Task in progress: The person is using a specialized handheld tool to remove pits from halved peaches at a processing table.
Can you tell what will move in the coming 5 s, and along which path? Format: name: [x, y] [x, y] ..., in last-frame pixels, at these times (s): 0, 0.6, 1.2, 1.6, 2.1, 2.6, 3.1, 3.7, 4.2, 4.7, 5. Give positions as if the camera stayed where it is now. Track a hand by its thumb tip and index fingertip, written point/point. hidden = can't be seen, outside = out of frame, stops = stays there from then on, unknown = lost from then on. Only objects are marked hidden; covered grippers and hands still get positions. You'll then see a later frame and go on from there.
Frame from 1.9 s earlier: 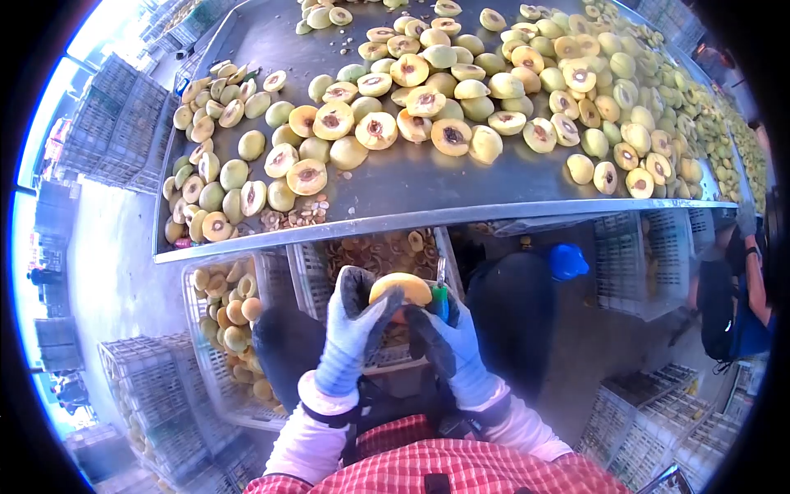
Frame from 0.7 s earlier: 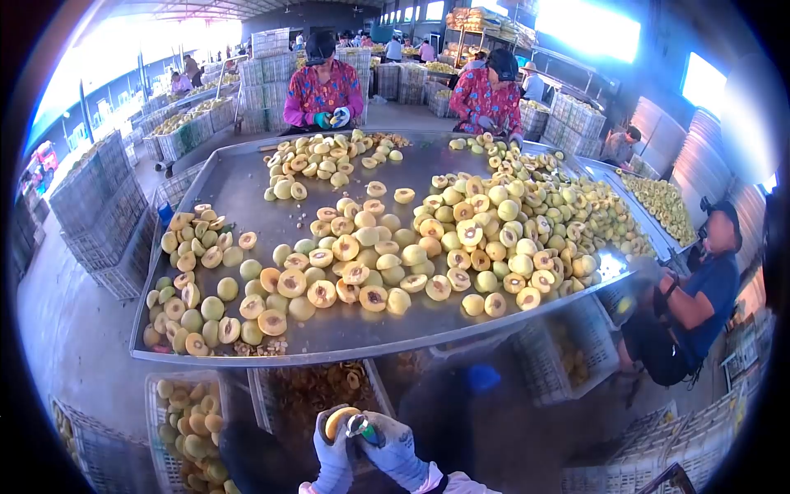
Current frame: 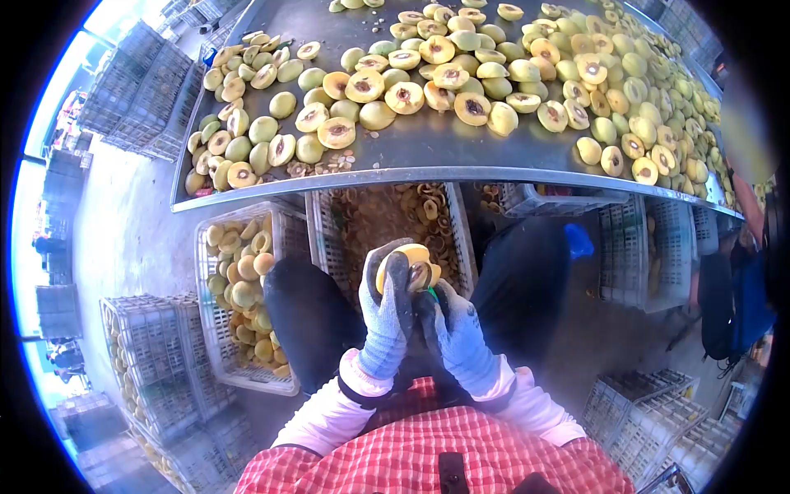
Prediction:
pitting tool with green-blue handle: [428, 290] [437, 290] [435, 320] [426, 326] [410, 303] [443, 244] [433, 271] [441, 310] [421, 304] [411, 263] [421, 242]
orange-yellow peach half: [405, 268] [421, 270] [422, 276] [407, 289] hidden hidden hidden hidden hidden hidden hidden
yellow peach half: [337, 132] [337, 132] [337, 132] [337, 132] [337, 132] [414, 198] [415, 245] [436, 272] [260, 258] hidden hidden
greenish peach half: [310, 148] [310, 148] [310, 148] [310, 148] [310, 148] [310, 148] [310, 148] [310, 148] [310, 148] [345, 131] [385, 210]
left hand: [400, 259]/[405, 246] [423, 262]/[420, 251] [433, 278]/[427, 259] [382, 272]/[406, 278] [313, 176]/[292, 161] [421, 195]/[411, 166] [411, 236]/[409, 218] [441, 263]/[450, 249] [263, 245]/[242, 231] [354, 133]/[343, 124] [371, 198]/[391, 186]
right hand: [424, 302]/[424, 296] [437, 304]/[426, 300] [443, 300]/[425, 333] [432, 306]/[419, 343] [419, 290]/[404, 326] [443, 254]/[431, 260] [425, 278]/[421, 271] [449, 294]/[435, 333] [429, 292]/[415, 325] [425, 270]/[404, 305] [418, 248]/[405, 253]

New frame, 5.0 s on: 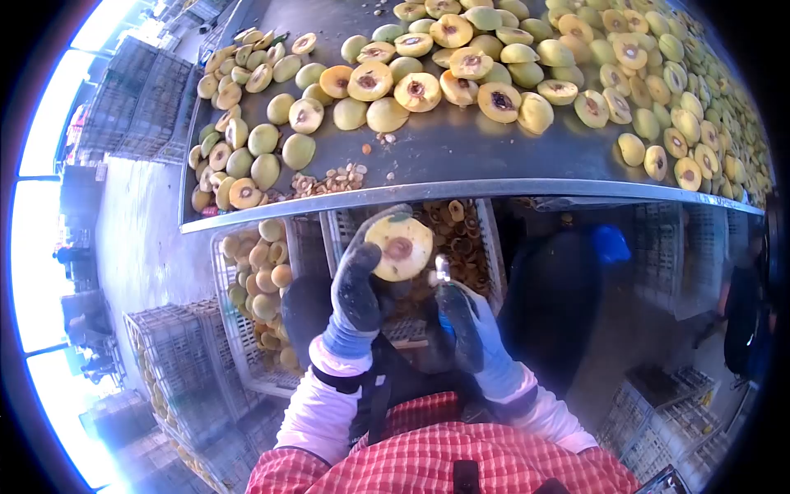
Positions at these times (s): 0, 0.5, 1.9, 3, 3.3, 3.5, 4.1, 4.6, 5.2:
pitting tool with green-blue handle: [442, 282] [435, 315] [391, 204] [373, 203] [373, 200] [379, 195] [403, 226] [509, 192] [477, 340]
greenish peach half: [399, 247] [420, 294] hidden hidden hidden hidden hidden hidden hidden
large yellow peach half: hidden hidden [463, 40] [463, 40] [463, 40] [463, 40] [445, 97] [445, 170] [457, 302]
left hand: [377, 247]/[404, 217] [418, 286]/[425, 263] [211, 172]/[192, 160] [284, 61]/[278, 57] [318, 56]/[322, 41] outside [430, 84]/[440, 62] [449, 138]/[452, 121] [439, 300]/[461, 266]
right hand: [438, 292]/[424, 292] [423, 332]/[419, 322] [393, 213]/[397, 232] [372, 213]/[370, 203] [372, 204]/[376, 205] [379, 201]/[384, 200] [404, 237]/[421, 230] [492, 213]/[478, 200] [468, 356]/[474, 337]

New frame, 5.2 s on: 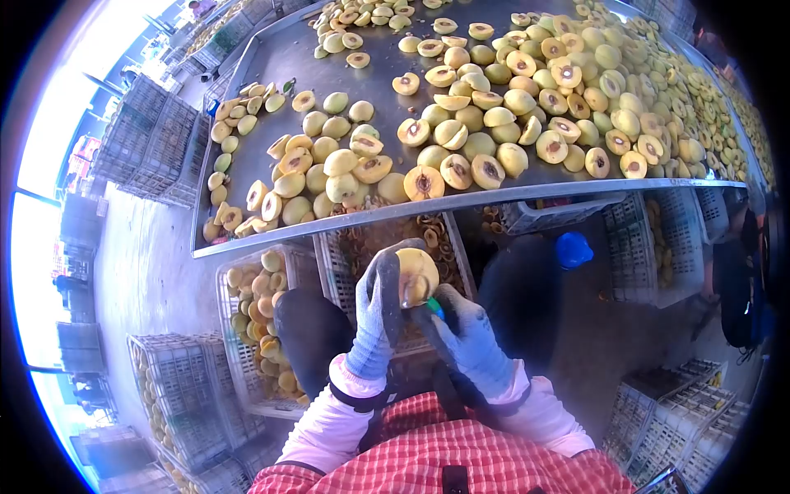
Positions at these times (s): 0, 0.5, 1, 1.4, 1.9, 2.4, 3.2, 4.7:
pitting tool with green-blue handle: [431, 303] [419, 357] [402, 338] [395, 310] [401, 273] [401, 305] [420, 314] [407, 339]
large yellow peach half: [413, 277] [419, 308] [298, 323] hidden hidden hidden hidden hidden
yellow peach half: [342, 188] [342, 188] [342, 188] [342, 188] [381, 249] [384, 283] [408, 297] [407, 308]
left hand: [391, 260]/[412, 246] [409, 300]/[418, 286] [288, 322]/[272, 310] [341, 210]/[315, 188] [367, 244]/[367, 230] [373, 279]/[371, 264] [395, 282]/[408, 272] [393, 290]/[409, 288]
right hand: [424, 313]/[429, 301] [421, 342]/[413, 373] [413, 323]/[398, 352] [406, 309]/[391, 334] [396, 286]/[395, 289] [394, 318]/[392, 307] [413, 321]/[405, 326] [415, 324]/[407, 353]

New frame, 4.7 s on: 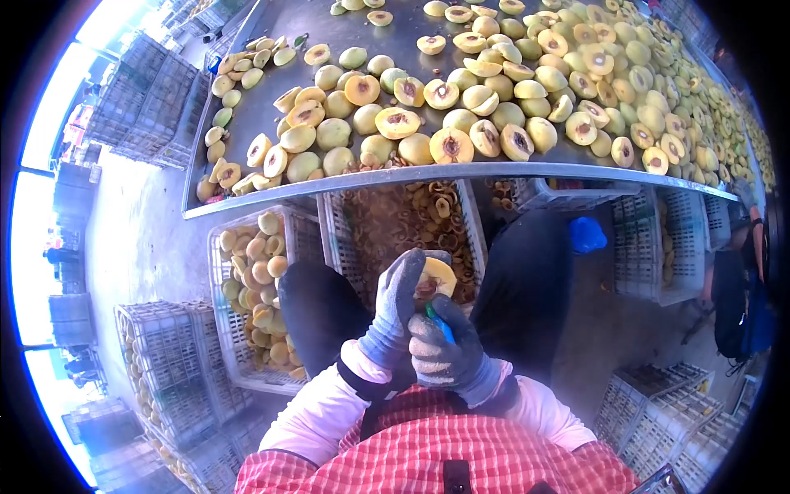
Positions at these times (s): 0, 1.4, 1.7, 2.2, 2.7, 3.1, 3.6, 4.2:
pitting tool with green-blue handle: [434, 316] [444, 250] [469, 229] [436, 278] [443, 305] [448, 313] [443, 306] [451, 265]
yellow-green peach half: [377, 149] [372, 147] [436, 232] [425, 255] [440, 267] [449, 283] hidden hidden
left hand: [421, 259]/[436, 258] [388, 159]/[362, 133] [432, 253]/[425, 206] [408, 238]/[421, 234] [442, 255]/[449, 247] [440, 260]/[457, 265] [255, 263]/[243, 257] [417, 126]/[403, 102]
right hand: [442, 299]/[435, 332] [452, 261]/[428, 276] [458, 240]/[443, 246] [430, 285]/[430, 277] [449, 292]/[429, 327] [454, 296]/[452, 333] [450, 295]/[432, 319] [454, 268]/[428, 269]

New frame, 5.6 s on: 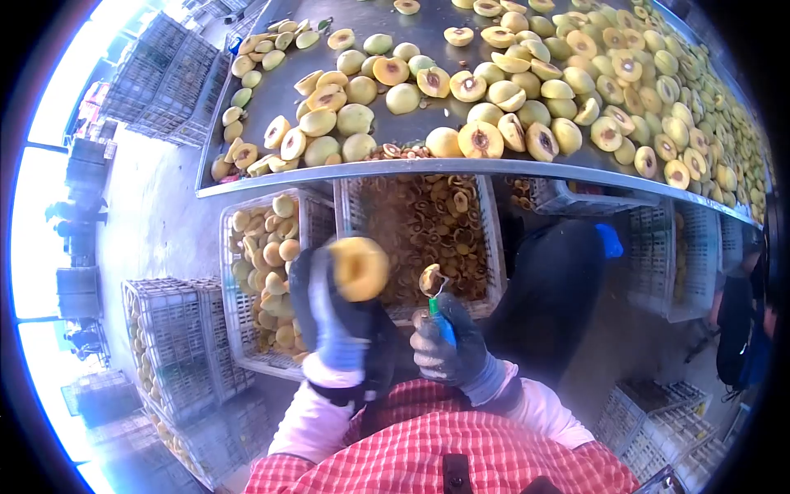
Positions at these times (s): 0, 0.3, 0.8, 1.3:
pitting tool with green-blue handle: [437, 308] [419, 298] [437, 260] [434, 278]
pale green peach half: [359, 148] [359, 148] [365, 134] [422, 258]
left hand: [330, 257]/[343, 245] [309, 201]/[279, 183] [385, 146]/[368, 126] [405, 248]/[417, 226]
right hand: [447, 297]/[433, 330] [429, 289]/[413, 321] [447, 273]/[426, 293] [424, 287]/[422, 282]

